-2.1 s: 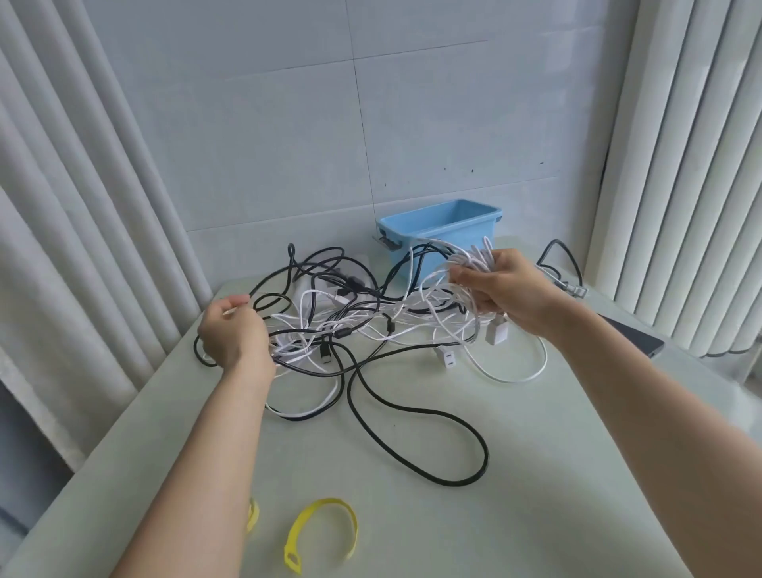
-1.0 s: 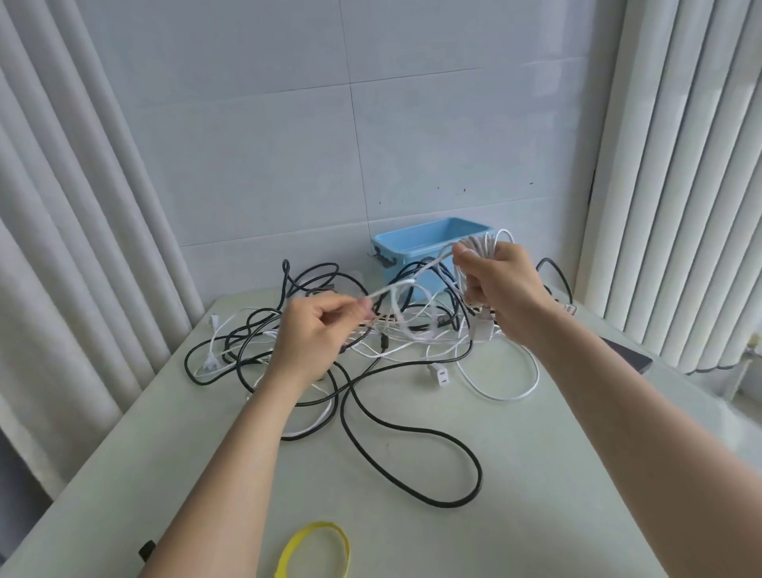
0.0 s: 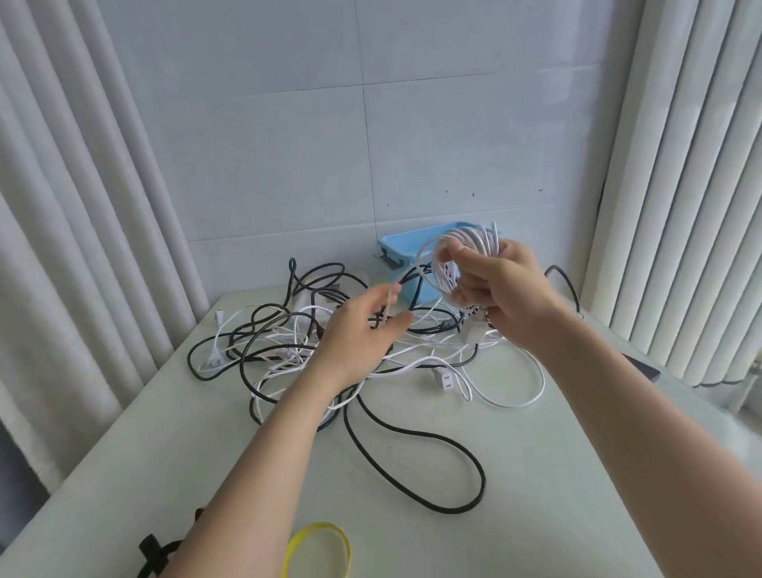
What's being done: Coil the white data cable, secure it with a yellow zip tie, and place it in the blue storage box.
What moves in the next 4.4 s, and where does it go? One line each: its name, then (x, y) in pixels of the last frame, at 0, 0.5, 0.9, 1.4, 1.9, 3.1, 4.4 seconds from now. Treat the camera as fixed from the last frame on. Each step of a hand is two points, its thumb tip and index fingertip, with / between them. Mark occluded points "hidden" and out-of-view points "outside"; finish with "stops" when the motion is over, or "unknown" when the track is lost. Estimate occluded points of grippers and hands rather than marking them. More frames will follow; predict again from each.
white data cable: (462, 253) (420, 310) (523, 228) (440, 307) (425, 356) (407, 323) (510, 255)
left hand: (408, 311)/(404, 296) (374, 300)/(391, 313) (411, 354)/(416, 349) (390, 294)/(392, 311) (396, 319)/(407, 304) (406, 312)/(402, 305) (411, 334)/(423, 347)
right hand: (446, 245)/(444, 263) (430, 263)/(433, 286) (490, 224)/(489, 201) (396, 340)/(433, 336) (412, 306)/(455, 335) (402, 296)/(409, 317) (494, 273)/(497, 274)

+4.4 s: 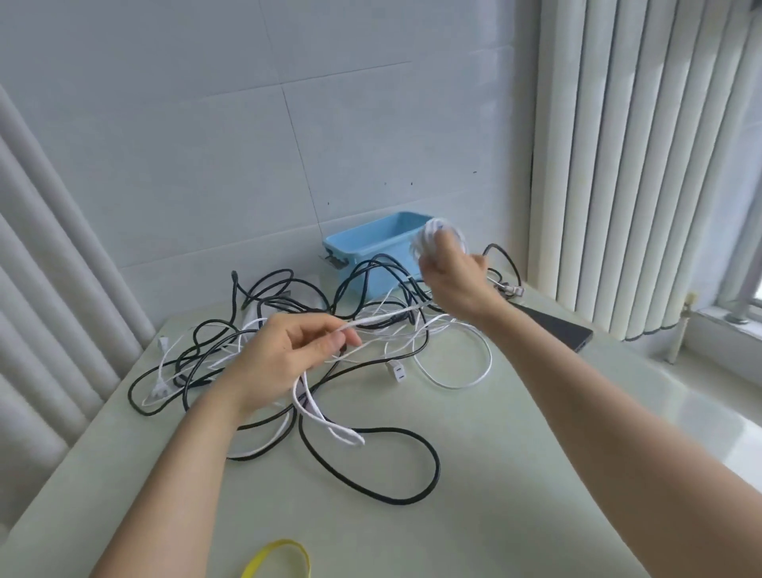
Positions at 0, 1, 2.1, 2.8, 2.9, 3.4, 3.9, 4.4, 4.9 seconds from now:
white data cable: (435, 241) (497, 258) (350, 327) (409, 233) (378, 260) (357, 321) (428, 228) (396, 266) (345, 310)
thin white looped cable: hidden hidden hidden hidden hidden (276, 366) (279, 407) stops
left hand: (346, 334)/(359, 345) (316, 328)/(320, 351) (241, 289)/(252, 298) (366, 337)/(377, 336) (369, 335)/(383, 335) (284, 308)/(300, 311) (307, 329)/(309, 315) (360, 312)/(358, 282) (336, 306)/(350, 295)
right hand: (427, 260)/(429, 261) (517, 260)/(515, 243) (357, 272)/(372, 308) (408, 244)/(403, 234) (379, 281)/(380, 274) (347, 269)/(361, 307) (448, 177)/(450, 210) (403, 210)/(414, 248) (345, 305)/(344, 312)

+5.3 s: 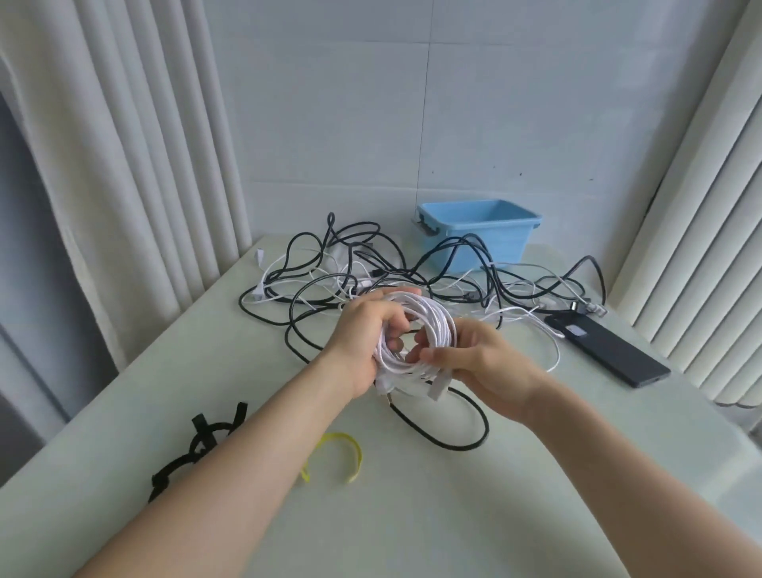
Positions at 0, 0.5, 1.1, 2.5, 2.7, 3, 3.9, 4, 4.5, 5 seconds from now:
white data cable: (417, 336) (413, 387) (413, 398) (437, 364) (424, 388) (419, 384) (420, 370) (425, 367) (425, 384) (412, 388)
yellow zip tie: (335, 450) (335, 450) (335, 450) (403, 370) (400, 391) (389, 390) (398, 372) (399, 372) (419, 338) (389, 358)
left hand: (404, 333)/(422, 300) (400, 388)/(428, 335) (329, 414)/(343, 412) (420, 363)/(408, 361) (423, 366)/(386, 367) (413, 367)/(376, 368) (410, 357)/(409, 348) (407, 361)/(406, 347) (380, 370)/(410, 356) (411, 383)/(404, 345)
right hand: (416, 356)/(408, 346) (413, 397)/(407, 396) (418, 392)/(422, 394) (419, 378)/(428, 373) (406, 411)/(412, 380) (399, 412)/(396, 374) (387, 403)/(405, 356) (403, 388)/(412, 359) (432, 360)/(422, 370) (426, 363)/(412, 367)

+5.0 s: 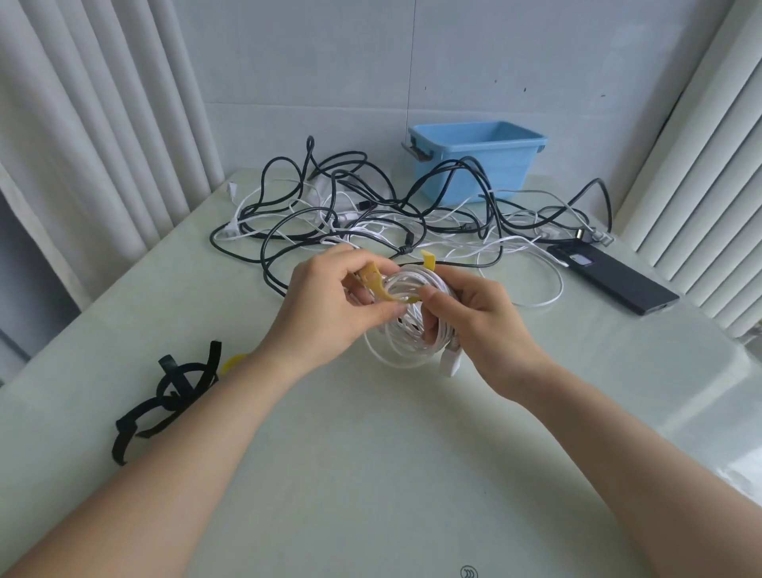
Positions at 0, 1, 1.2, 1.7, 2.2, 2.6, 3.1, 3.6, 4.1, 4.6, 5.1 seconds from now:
white data cable: (407, 316) (403, 336) (406, 345) (409, 357) (405, 354) (412, 341) (411, 295) (398, 243) (435, 187) (517, 149) (537, 158)
yellow zip tie: (381, 284) (393, 287) (393, 290) (400, 300) (399, 319) (410, 299) (426, 258) (385, 210) (420, 152) (505, 121) (525, 139)
left hand: (406, 311)/(398, 269) (402, 282)/(397, 280) (403, 285)/(396, 284) (408, 292)/(401, 288) (404, 299)/(400, 278) (422, 319)/(417, 316) (402, 274)/(399, 268) (380, 227)/(386, 228) (424, 178)/(427, 176) (474, 119)/(459, 134) (466, 160)/(439, 169)
right hand: (423, 289)/(408, 293) (415, 299)/(402, 316) (415, 292)/(406, 321) (412, 307)/(412, 329) (406, 318)/(403, 285) (413, 305)/(411, 308) (434, 264)/(416, 258) (420, 270)/(416, 240) (465, 189)/(441, 195) (528, 145)/(525, 140) (544, 164)/(547, 155)

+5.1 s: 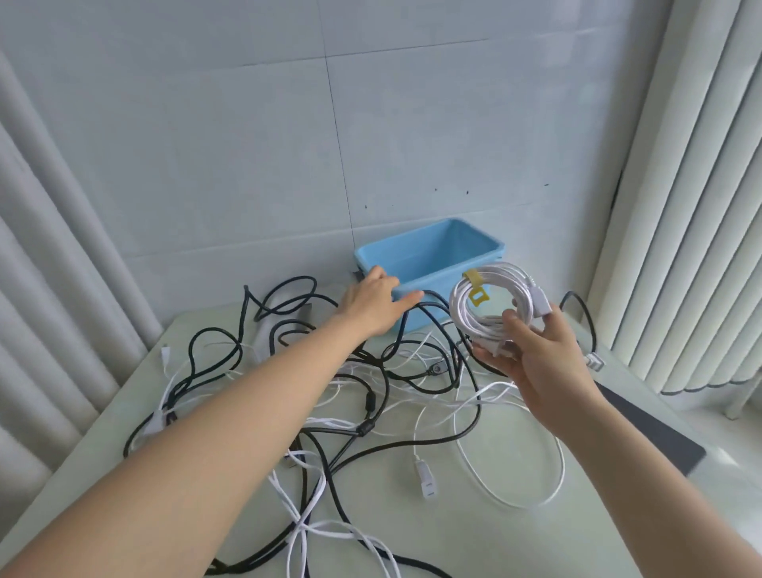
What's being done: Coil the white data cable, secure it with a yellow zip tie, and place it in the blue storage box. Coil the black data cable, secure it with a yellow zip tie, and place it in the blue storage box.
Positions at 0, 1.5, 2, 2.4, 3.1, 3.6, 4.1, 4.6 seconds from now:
white data cable: (494, 304) (435, 303) (429, 257) (370, 296) hidden hidden hidden hidden
yellow zip tie: (475, 286) (408, 286) (403, 250) hidden hidden hidden hidden hidden
blue storage box: (430, 268) (404, 268) (381, 277) (401, 269) (410, 285) stops
black data cable: (426, 319) (426, 319) (426, 319) (426, 319) (426, 319) (426, 319) (426, 319) (428, 337)
thin white looped cable: (316, 524) (316, 524) (316, 524) (316, 524) (316, 524) (316, 524) (304, 470) (345, 522)
left hand: (418, 292)/(391, 304) (374, 250)/(402, 269) (362, 330)/(358, 326) (355, 335)/(363, 336) (344, 351)/(352, 330) outside/(341, 568) (257, 495)/(240, 525) (340, 513)/(359, 479)
right hand: (503, 314)/(504, 297) (452, 306)/(443, 291) (440, 260)/(441, 252) (375, 292)/(382, 287) (410, 329)/(394, 327) outside (466, 453)/(438, 420) (494, 390)/(465, 371)

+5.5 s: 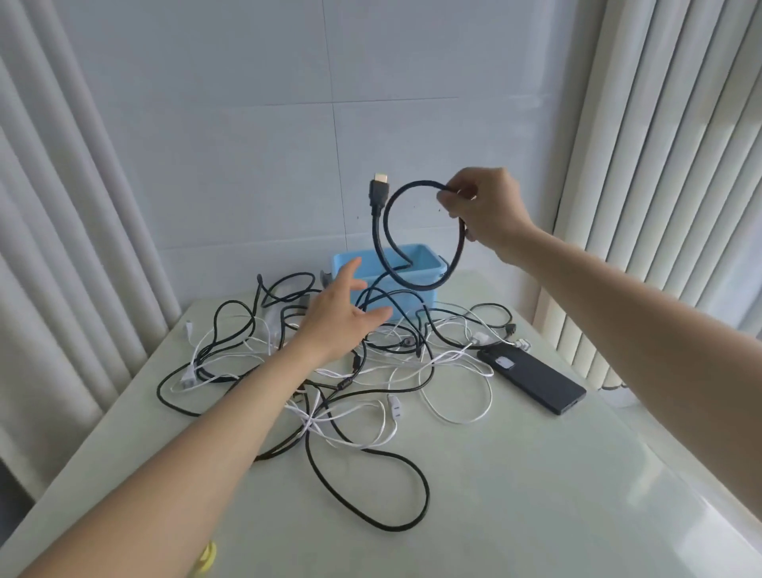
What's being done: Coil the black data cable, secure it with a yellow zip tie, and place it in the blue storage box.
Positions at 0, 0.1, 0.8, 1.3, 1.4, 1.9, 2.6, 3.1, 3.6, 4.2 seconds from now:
black data cable: (417, 236) (403, 241) (361, 332) (340, 348) (340, 353) (319, 356) (300, 319) (266, 329) (284, 290) (294, 321)
left hand: (391, 306)/(364, 259) (389, 298)/(365, 252) (339, 311)/(347, 332) (300, 339)/(330, 328) (315, 336)/(332, 331) (298, 338)/(310, 342) (266, 306)/(275, 313) (245, 308)/(267, 321) (291, 295)/(316, 293) (300, 321)/(308, 337)
right hand: (445, 196)/(445, 203) (437, 201)/(440, 209) (365, 333)/(373, 330) (361, 393)/(356, 388) (360, 399)/(357, 393) (394, 330)/(378, 305) (378, 310)/(387, 309) (380, 317)/(370, 314) (305, 365)/(327, 370) (331, 342)/(333, 320)

